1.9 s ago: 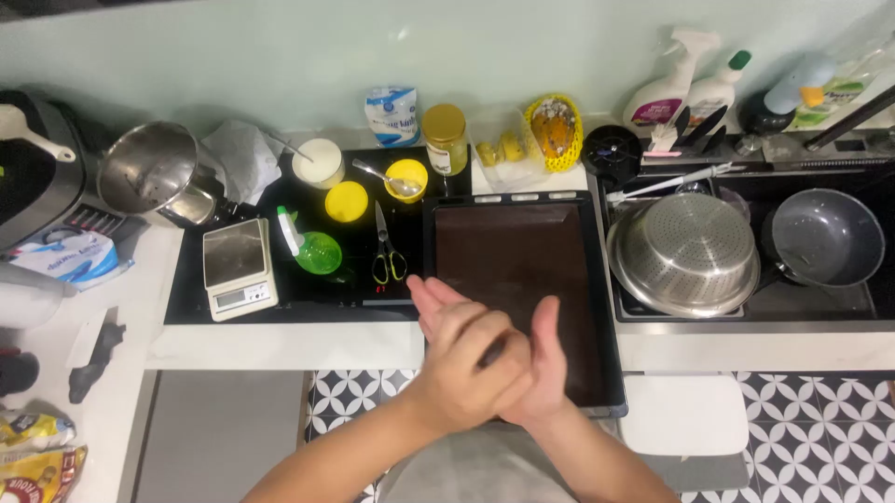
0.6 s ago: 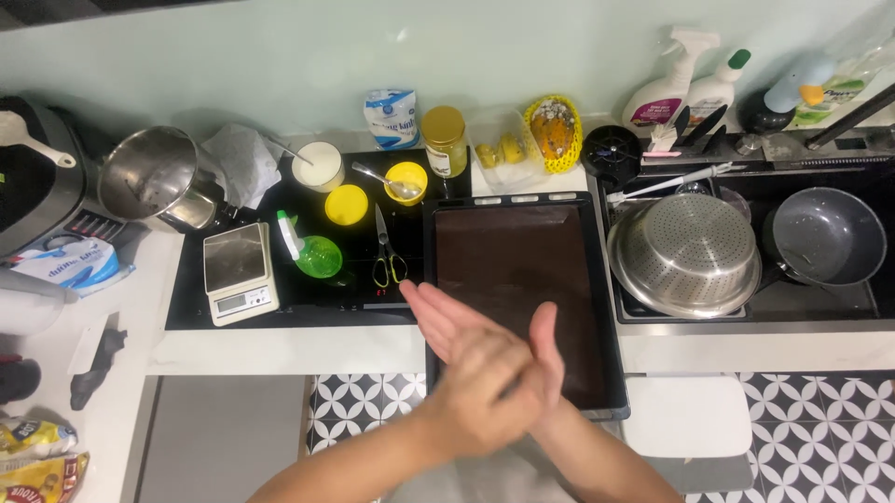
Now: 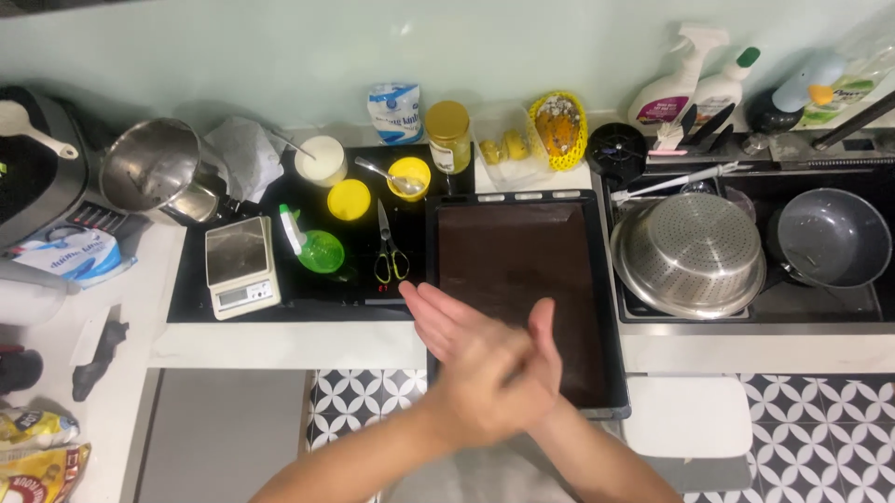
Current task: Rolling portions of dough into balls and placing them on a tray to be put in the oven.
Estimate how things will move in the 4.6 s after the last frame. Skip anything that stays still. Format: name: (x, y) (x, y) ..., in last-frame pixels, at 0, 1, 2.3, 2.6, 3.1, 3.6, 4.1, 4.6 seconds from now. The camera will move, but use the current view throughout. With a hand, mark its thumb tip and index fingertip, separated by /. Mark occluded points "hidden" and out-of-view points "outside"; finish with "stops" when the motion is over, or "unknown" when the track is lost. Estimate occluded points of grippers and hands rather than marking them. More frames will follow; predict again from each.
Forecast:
dark grey dough ball: hidden (519, 397) (489, 350) (489, 349) (508, 391) (510, 376) (490, 349) (500, 343)
left hand: (542, 389)/(538, 379) (542, 404)/(540, 389) (525, 372)/(522, 347) (547, 399)/(539, 384) (536, 402)/(531, 389) (540, 387)/(531, 368) (519, 371)/(514, 351) (520, 365)/(493, 305)
right hand: (561, 298)/(425, 292) (583, 277)/(444, 269) (561, 290)/(433, 286) (561, 287)/(432, 283) (576, 282)/(444, 276) (554, 291)/(420, 292) (563, 290)/(434, 287) (557, 271)/(442, 271)

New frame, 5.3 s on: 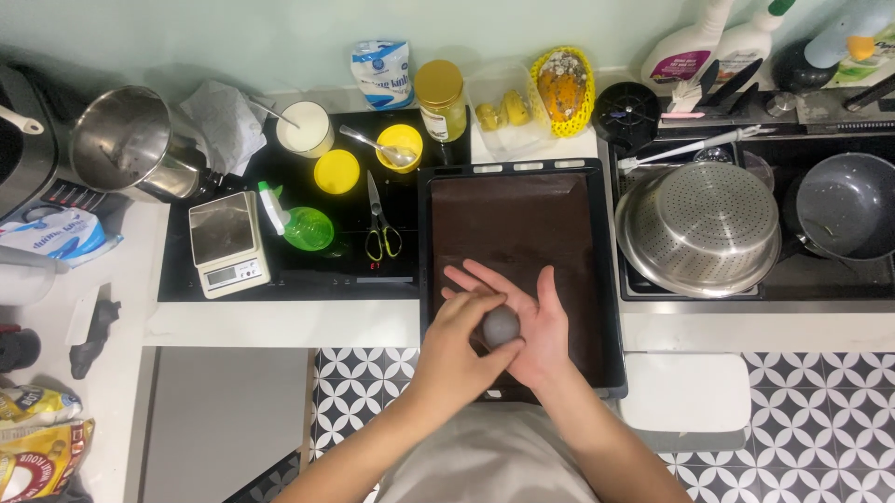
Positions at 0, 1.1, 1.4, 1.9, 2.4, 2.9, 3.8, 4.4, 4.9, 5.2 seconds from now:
dark grey dough ball: (499, 327) (481, 229) stops
dark grey dough ball: hidden hidden hidden (126, 309) (201, 236) (234, 238) (234, 238) (234, 238) (234, 238) (250, 236)
dark grey dough strip: (94, 337) (94, 337) (94, 337) (94, 337) (94, 337) (80, 304) (111, 327) stops
white plastic dough scraper: (81, 316) (81, 316) (75, 308) (33, 324) (51, 360) (85, 327) (20, 324) (73, 352) (147, 258) (125, 244)
left hand: (516, 348)/(501, 300) (220, 286)/(200, 281) (91, 315)/(53, 329) (53, 326)/(14, 334) (54, 358)/(56, 356) (91, 314)/(85, 332) (28, 330)/(22, 334) (76, 361)/(75, 360) (146, 266)/(148, 258) (130, 248)/(131, 244)
right hand: (555, 265)/(465, 265) (379, 298)/(381, 304) (158, 337)/(163, 339) (87, 302)/(83, 295) (127, 254)/(106, 233) (47, 316)/(21, 296) (81, 316)/(82, 311) (159, 234)/(149, 221) (197, 244)/(197, 228) (188, 229)/(184, 216)

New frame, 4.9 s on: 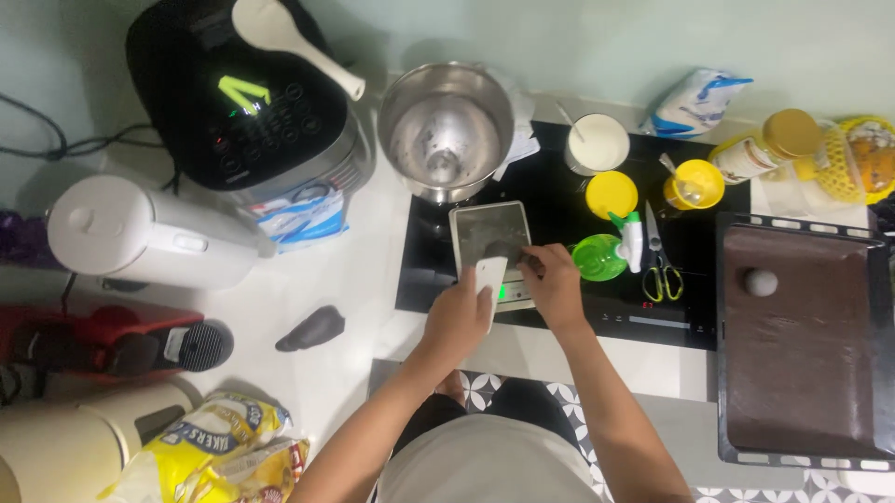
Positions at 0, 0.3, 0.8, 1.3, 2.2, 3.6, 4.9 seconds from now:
dark grey dough strip: (313, 330) (313, 330) (313, 330) (313, 330) (322, 322) (335, 319) (335, 319)
white plastic dough scraper: (489, 281) (486, 264) (499, 267) (494, 269) (288, 347) (322, 323) (322, 323)
left hand: (488, 290)/(476, 278) (486, 269)/(473, 261) (499, 276)/(485, 272) (492, 263)/(486, 259) (288, 346)/(272, 347) (538, 255)/(535, 240) outside
right hand: (521, 267)/(525, 249) (524, 250)/(528, 236) (520, 254)/(523, 238) (561, 225)/(554, 208) (329, 337)/(322, 299) (542, 326)/(545, 301) outside

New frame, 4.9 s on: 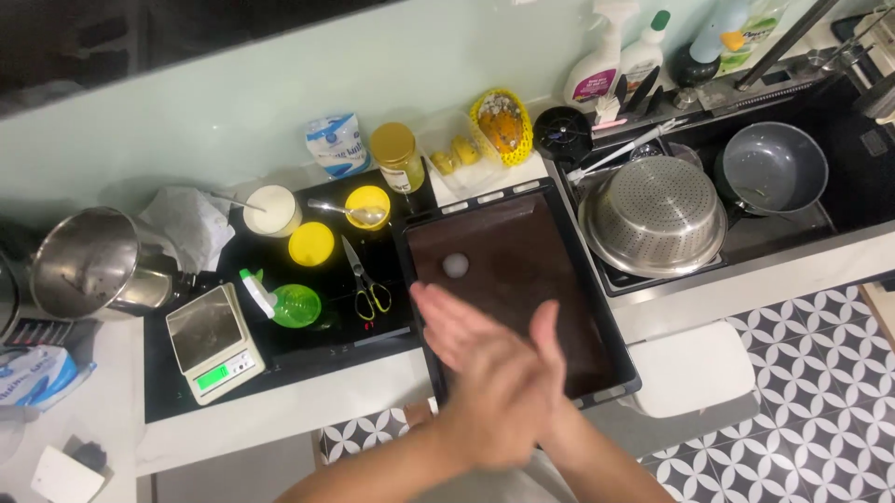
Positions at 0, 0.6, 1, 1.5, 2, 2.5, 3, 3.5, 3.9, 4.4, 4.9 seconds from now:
dark grey dough ball: hidden hidden (487, 419) (465, 399) (445, 380) (454, 384) (463, 389) (472, 393) (475, 388) (473, 407) (471, 397)
left hand: (542, 415)/(547, 381) (511, 422)/(513, 399) (471, 454)/(485, 435) (476, 454)/(480, 431) (452, 421)/(453, 399) (468, 467)/(466, 451) (476, 465)/(484, 437) (468, 436)/(465, 411) (474, 461)/(477, 442) (472, 454)/(469, 433) (483, 471)/(488, 449)
right hand: (553, 302)/(430, 293) (522, 306)/(398, 290) (533, 311)/(405, 287) (503, 331)/(372, 309) (528, 351)/(399, 314) (522, 344)/(386, 312) (506, 344)/(364, 329) (536, 351)/(401, 320) (520, 348)/(385, 325) (537, 333)/(400, 309) (515, 357)/(377, 328)

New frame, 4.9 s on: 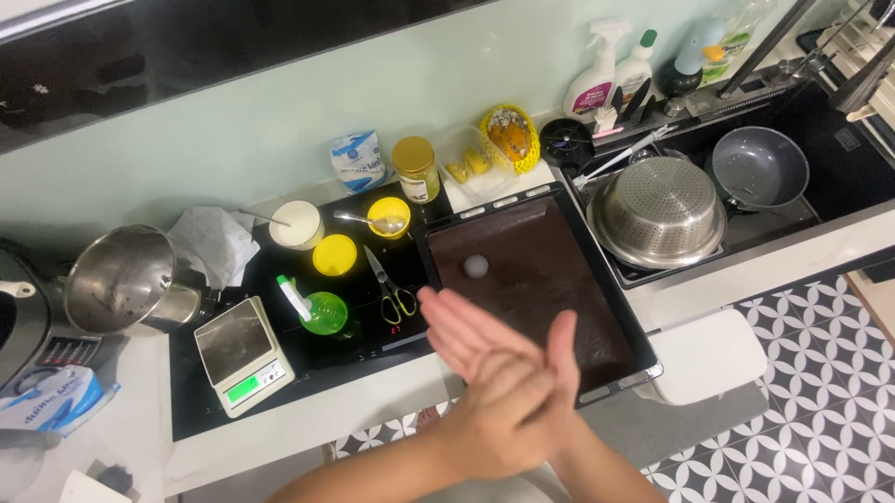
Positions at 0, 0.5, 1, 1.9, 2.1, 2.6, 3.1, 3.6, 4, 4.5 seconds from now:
dark grey dough ball: (510, 383) (506, 374) (519, 394) hidden hidden (496, 359) (511, 405) (518, 409) (524, 412) hidden
left hand: (552, 424)/(558, 400) (532, 397)/(533, 374) (540, 410)/(538, 396) (510, 415)/(521, 379) (542, 443)/(547, 417) (528, 425)/(535, 402) (537, 424)/(536, 399) (551, 426)/(552, 404) (547, 431)/(545, 408) (564, 428)/(563, 408)
right hand: (579, 311)/(441, 302) (581, 315)/(451, 305) (591, 291)/(461, 280) (567, 295)/(456, 295) (550, 302)/(429, 308) (560, 305)/(441, 300) (585, 295)/(456, 287) (571, 311)/(434, 309) (599, 307)/(463, 293) (586, 317)/(451, 302)

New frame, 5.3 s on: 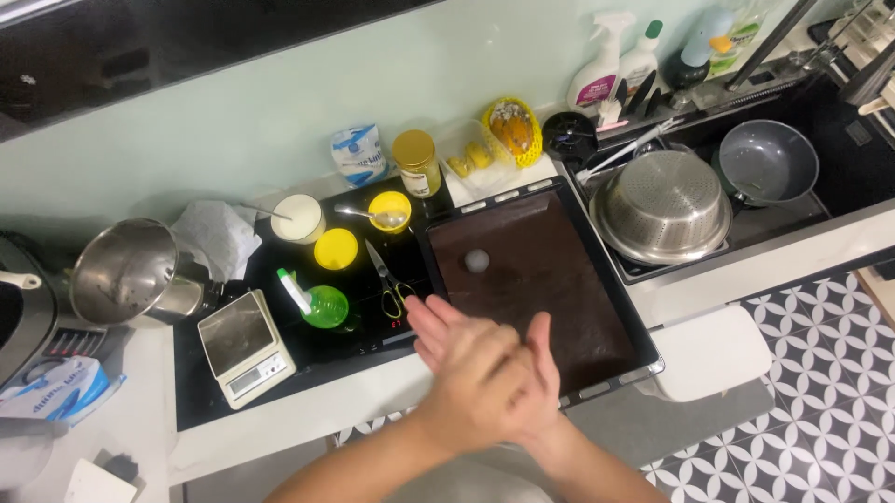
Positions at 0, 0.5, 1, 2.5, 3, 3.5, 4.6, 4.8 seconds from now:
dark grey dough ball: hidden (505, 384) (525, 410) (524, 401) (511, 380) (499, 361) (507, 330) (523, 336)
left hand: (542, 427)/(537, 396) (533, 415)/(526, 382) (552, 420)/(549, 396) (555, 417)/(548, 391) (549, 398)/(539, 375) (528, 383)/(523, 360) (519, 355)/(496, 286) (536, 371)/(522, 302)
right hand: (564, 310)/(444, 299) (580, 300)/(454, 288) (567, 300)/(445, 292) (581, 302)/(456, 285) (566, 303)/(439, 294) (582, 305)/(446, 298) (565, 270)/(459, 269) (578, 276)/(475, 272)

